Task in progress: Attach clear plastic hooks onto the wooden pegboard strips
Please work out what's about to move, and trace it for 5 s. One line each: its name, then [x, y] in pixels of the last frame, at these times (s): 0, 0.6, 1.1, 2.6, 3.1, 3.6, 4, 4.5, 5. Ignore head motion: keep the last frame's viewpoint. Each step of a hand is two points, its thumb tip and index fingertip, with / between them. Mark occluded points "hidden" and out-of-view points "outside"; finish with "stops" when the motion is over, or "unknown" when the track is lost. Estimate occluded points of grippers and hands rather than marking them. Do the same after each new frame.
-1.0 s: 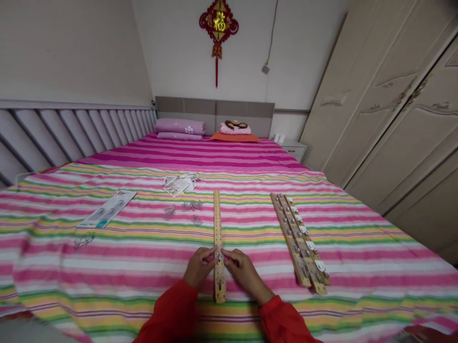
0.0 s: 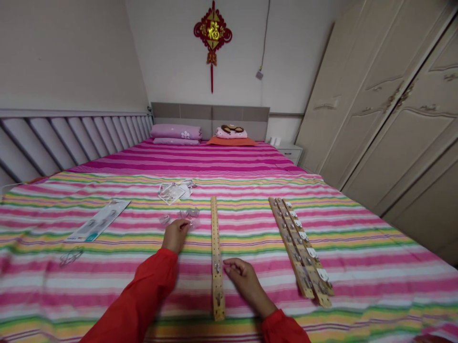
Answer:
clear plastic adhesive hook: [190, 226] [217, 244] [221, 245] [215, 247] stops
clear plastic adhesive hook: [194, 212] [194, 212] [194, 212] [194, 212] [194, 212] [194, 212] [194, 212] [195, 212] [200, 220]
left hand: [189, 225]/[192, 224] [213, 249]/[213, 248] [211, 245]/[211, 246] [212, 244]/[210, 247] [213, 242]/[209, 247] [214, 238]/[205, 247] [211, 232]/[208, 244] [197, 213]/[195, 214] [199, 221]/[199, 221]
right hand: [225, 267]/[224, 264] [220, 250]/[220, 254] [224, 240]/[227, 247] [219, 242]/[222, 246] [215, 249]/[214, 241] [213, 250]/[214, 238] [219, 253]/[216, 238] [222, 247]/[218, 237] [222, 246]/[219, 237]

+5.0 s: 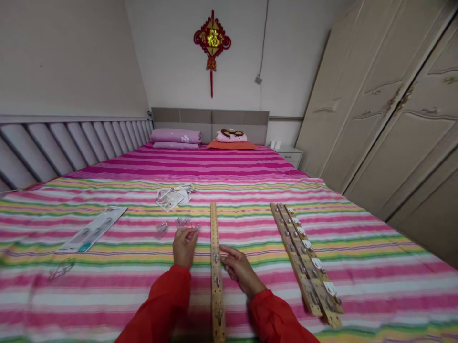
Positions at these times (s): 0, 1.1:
clear plastic adhesive hook: [198, 230] [217, 271]
left hand: [197, 230]/[197, 230] [214, 265]/[214, 266]
right hand: [221, 257]/[219, 246] [223, 267]/[225, 266]

